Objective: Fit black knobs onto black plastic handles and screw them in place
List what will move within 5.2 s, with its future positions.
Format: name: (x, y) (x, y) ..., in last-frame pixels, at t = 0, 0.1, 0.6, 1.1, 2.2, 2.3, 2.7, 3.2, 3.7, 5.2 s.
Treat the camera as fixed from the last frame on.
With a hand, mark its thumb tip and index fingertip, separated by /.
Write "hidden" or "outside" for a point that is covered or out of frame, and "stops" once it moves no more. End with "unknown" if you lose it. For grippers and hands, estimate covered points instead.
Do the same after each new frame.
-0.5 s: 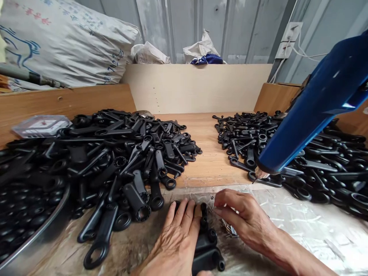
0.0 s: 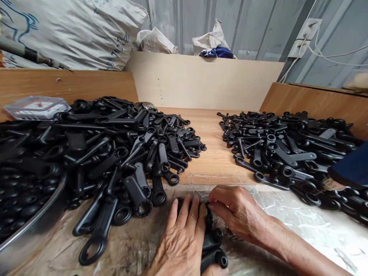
small silver screw: hidden hidden hidden hidden hidden hidden hidden hidden (221, 213) (212, 216)
left hand: (212, 265)/(204, 207) (212, 266)/(204, 208) (210, 260)/(204, 209) (215, 266)/(206, 211) (215, 268)/(206, 212) (217, 268)/(206, 212) (217, 270)/(205, 212) (216, 268)/(207, 214) (216, 267)/(205, 209) (214, 270)/(205, 211)
right hand: (212, 204)/(213, 215) (213, 205)/(214, 214) (252, 208)/(249, 221) (252, 210)/(246, 221) (243, 223)/(248, 234) (242, 219)/(247, 233) (242, 212)/(245, 226) (242, 218)/(244, 235) (228, 213)/(222, 214) (228, 222)/(230, 233)

